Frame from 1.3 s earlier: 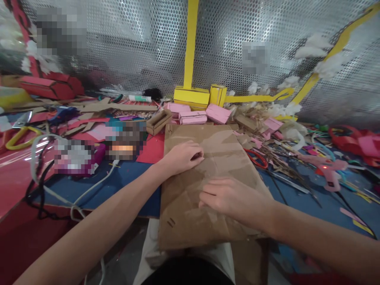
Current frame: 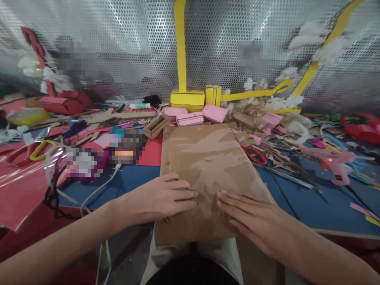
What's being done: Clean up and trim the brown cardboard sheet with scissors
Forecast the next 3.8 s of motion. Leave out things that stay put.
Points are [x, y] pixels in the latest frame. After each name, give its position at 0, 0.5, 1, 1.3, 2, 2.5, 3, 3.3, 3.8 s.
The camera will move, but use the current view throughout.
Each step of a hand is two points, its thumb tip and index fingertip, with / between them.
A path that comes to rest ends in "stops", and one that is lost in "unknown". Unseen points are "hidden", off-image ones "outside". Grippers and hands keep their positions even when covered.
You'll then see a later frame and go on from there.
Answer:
brown cardboard sheet: [205, 176] [205, 176] [205, 176] [205, 176] [205, 176] [205, 176] [221, 176] stops
slim metal craft knife: [289, 178] [289, 178] [289, 178] [289, 178] [280, 178] [291, 183] [292, 188] [293, 190] [229, 189]
left hand: [185, 206]/[196, 205] [183, 207]/[198, 206] [195, 203]/[197, 205] [204, 206]/[199, 205] [167, 148]/[167, 149] [141, 164]/[151, 163] [159, 153]/[172, 158] [177, 153]/[182, 153] [179, 167]/[184, 151]
right hand: [232, 218]/[215, 207] [234, 217]/[215, 207] [232, 218]/[214, 206] [233, 218]/[215, 207] [293, 185]/[292, 184] [302, 189]/[301, 188] unknown

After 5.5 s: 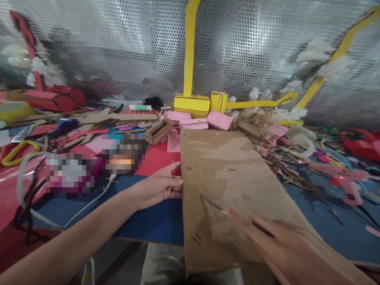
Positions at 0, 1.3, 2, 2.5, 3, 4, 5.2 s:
slim metal craft knife: hidden [257, 219] [251, 213] [251, 216] [249, 213] [243, 185] [229, 183]

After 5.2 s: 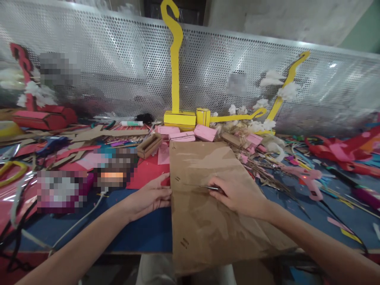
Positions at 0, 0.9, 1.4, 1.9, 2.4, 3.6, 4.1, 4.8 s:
slim metal craft knife: [213, 188] [216, 188] [214, 187] [215, 188] [221, 178] hidden [199, 204] [211, 203]
right hand: [211, 190]/[210, 192] [214, 193]/[211, 194] [212, 187]/[211, 190] [212, 191]/[211, 193] [221, 178]/[219, 179] unknown

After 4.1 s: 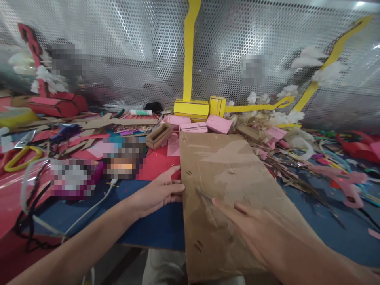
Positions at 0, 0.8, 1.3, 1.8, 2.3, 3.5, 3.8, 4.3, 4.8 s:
brown cardboard sheet: [233, 194] [233, 195] [233, 196] [233, 196] [232, 195] [232, 195] [231, 194] [231, 196] [226, 190]
slim metal craft knife: [213, 201] [228, 202] [227, 202] [212, 203] [208, 203] [225, 194] [212, 179] [228, 191] [266, 221]
right hand: [248, 229]/[211, 200] [238, 210]/[225, 202] [235, 207]/[223, 198] [243, 225]/[210, 203] [239, 226]/[208, 200] [226, 192]/[213, 187] [217, 179]/[205, 176] [227, 191]/[216, 179] [264, 225]/[254, 213]

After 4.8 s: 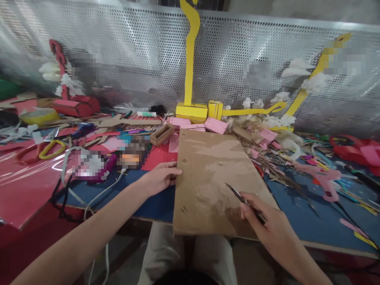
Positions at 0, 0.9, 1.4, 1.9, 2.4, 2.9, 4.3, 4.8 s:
brown cardboard sheet: [215, 179] [222, 179] [227, 182] [229, 179] [228, 179] [227, 178] [225, 163] [219, 157]
slim metal craft knife: [245, 203] [247, 222] [261, 272] [219, 264] [208, 270] [212, 252] [226, 196] [208, 171]
left hand: [184, 173]/[187, 165] [178, 233]/[186, 245] [193, 236]/[199, 250] [196, 232]/[195, 259] [196, 235]/[196, 257] [195, 232]/[197, 254] [189, 143]/[189, 146] [187, 143]/[184, 140]
right hand: [242, 205]/[237, 198] [244, 227]/[243, 217] [251, 266]/[241, 257] [211, 249]/[205, 251] [203, 246]/[198, 257] [205, 238]/[204, 252] [231, 172]/[222, 208] [195, 158]/[202, 183]

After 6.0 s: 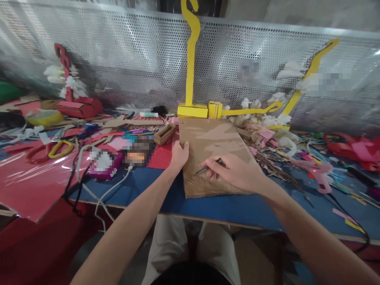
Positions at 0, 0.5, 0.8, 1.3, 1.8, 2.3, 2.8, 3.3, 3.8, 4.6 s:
slim metal craft knife: [208, 166] [210, 162] [211, 162] [213, 160] [210, 165] [211, 168] [215, 177] [212, 171] stops
right hand: [207, 162]/[206, 173] [203, 159]/[209, 166] [204, 153]/[201, 175] [200, 148]/[210, 169] [200, 155]/[205, 171] [201, 158]/[205, 174] [204, 164]/[210, 183] [201, 159]/[211, 177] [201, 159]/[212, 179] [198, 161]/[208, 180]

